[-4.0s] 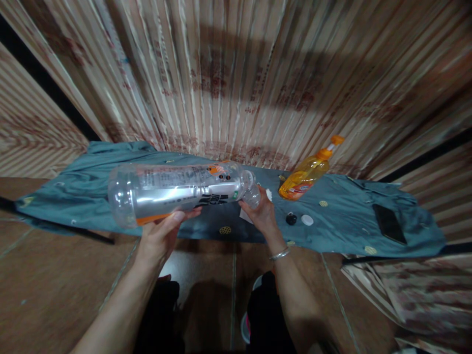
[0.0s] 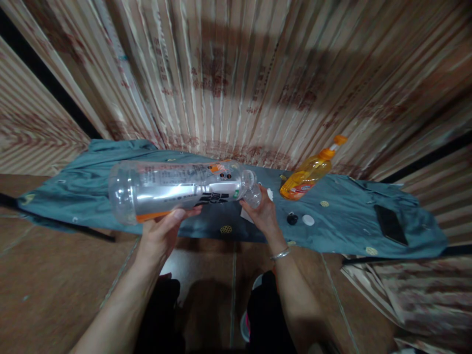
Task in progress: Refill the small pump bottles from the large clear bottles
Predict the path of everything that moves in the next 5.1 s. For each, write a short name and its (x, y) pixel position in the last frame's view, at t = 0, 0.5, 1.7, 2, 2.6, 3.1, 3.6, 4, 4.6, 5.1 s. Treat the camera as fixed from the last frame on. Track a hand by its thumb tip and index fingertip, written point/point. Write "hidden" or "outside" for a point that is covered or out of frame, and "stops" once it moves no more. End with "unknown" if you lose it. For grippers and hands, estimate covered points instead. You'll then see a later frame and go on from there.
left hand: (186, 207)/(183, 194) (185, 208)/(183, 193) (185, 208)/(183, 202) (186, 208)/(183, 199) (185, 208)/(183, 196) (185, 208)/(183, 196) (184, 208)/(181, 208) (182, 209)/(183, 205) (179, 212)/(176, 202) (179, 210)/(177, 197)

